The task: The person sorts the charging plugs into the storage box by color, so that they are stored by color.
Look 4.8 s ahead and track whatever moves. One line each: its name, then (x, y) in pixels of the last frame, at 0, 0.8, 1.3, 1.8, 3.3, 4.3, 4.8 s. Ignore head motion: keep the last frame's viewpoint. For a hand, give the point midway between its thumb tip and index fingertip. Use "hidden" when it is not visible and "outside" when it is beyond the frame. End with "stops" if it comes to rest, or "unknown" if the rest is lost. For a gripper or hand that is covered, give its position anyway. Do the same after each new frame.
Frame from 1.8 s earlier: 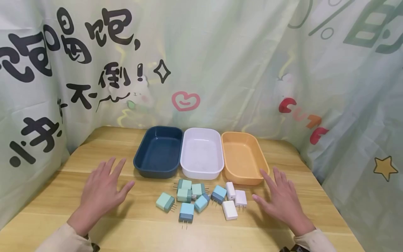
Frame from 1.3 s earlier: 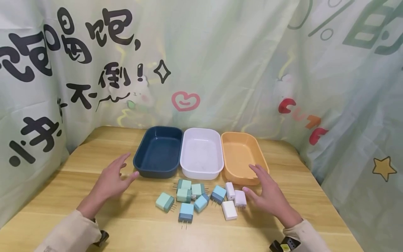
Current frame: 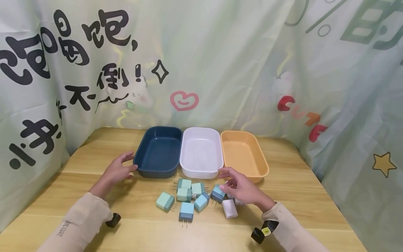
blue two-tone charging plug: (201, 202) (201, 202) (201, 202) (201, 204) (199, 200) (197, 190) (194, 183)
right hand: (222, 180) (211, 187) (208, 196) (206, 201) (205, 199) (202, 188) (199, 181)

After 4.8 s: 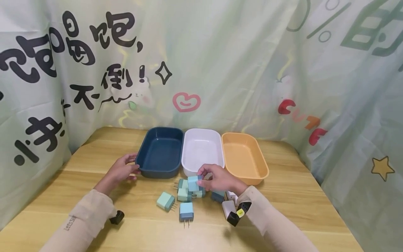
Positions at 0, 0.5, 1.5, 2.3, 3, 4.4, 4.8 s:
blue two-tone charging plug: (195, 183) (189, 178) (181, 168) (171, 162) (165, 158) (159, 163) (159, 163)
right hand: (200, 181) (196, 175) (186, 165) (176, 159) (170, 156) (163, 160) (163, 160)

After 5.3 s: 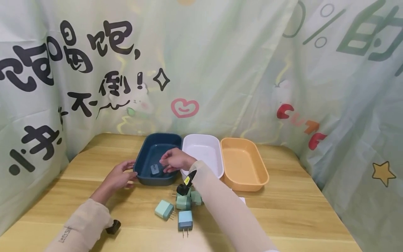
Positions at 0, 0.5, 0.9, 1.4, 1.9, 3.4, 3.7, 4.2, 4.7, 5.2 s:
right hand: (163, 163) (167, 161) (173, 167) (180, 178) (188, 187) (195, 213) (194, 216) (192, 222) stops

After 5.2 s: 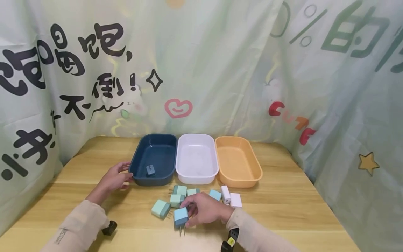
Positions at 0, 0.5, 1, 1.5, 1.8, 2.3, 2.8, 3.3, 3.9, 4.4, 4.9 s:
blue two-tone charging plug: (181, 216) (180, 209) (178, 200) (174, 191) (172, 186) (168, 182) (165, 176) (164, 169) (163, 162) (164, 158) (163, 158)
right hand: (186, 219) (186, 211) (183, 201) (178, 193) (176, 188) (173, 183) (171, 176) (168, 168) (168, 162) (168, 159) (167, 158)

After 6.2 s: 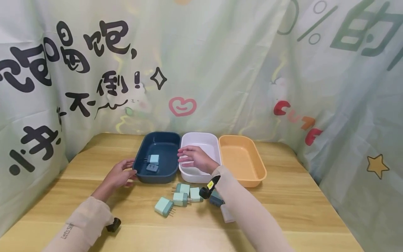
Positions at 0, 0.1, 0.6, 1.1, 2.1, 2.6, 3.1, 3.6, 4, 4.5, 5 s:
right hand: (183, 152) (185, 153) (195, 159) (206, 167) (221, 182) (225, 186) (229, 189) (224, 190) (221, 192) (218, 201) (218, 200)

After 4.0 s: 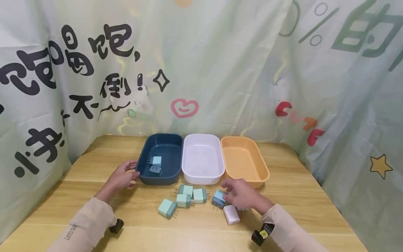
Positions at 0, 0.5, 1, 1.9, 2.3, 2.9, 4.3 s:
blue two-tone charging plug: (219, 199) (219, 199) (219, 199) (215, 188) (207, 180) (199, 170) (180, 161)
right hand: (225, 193) (222, 202) (221, 201) (216, 190) (209, 181) (201, 171) (184, 161)

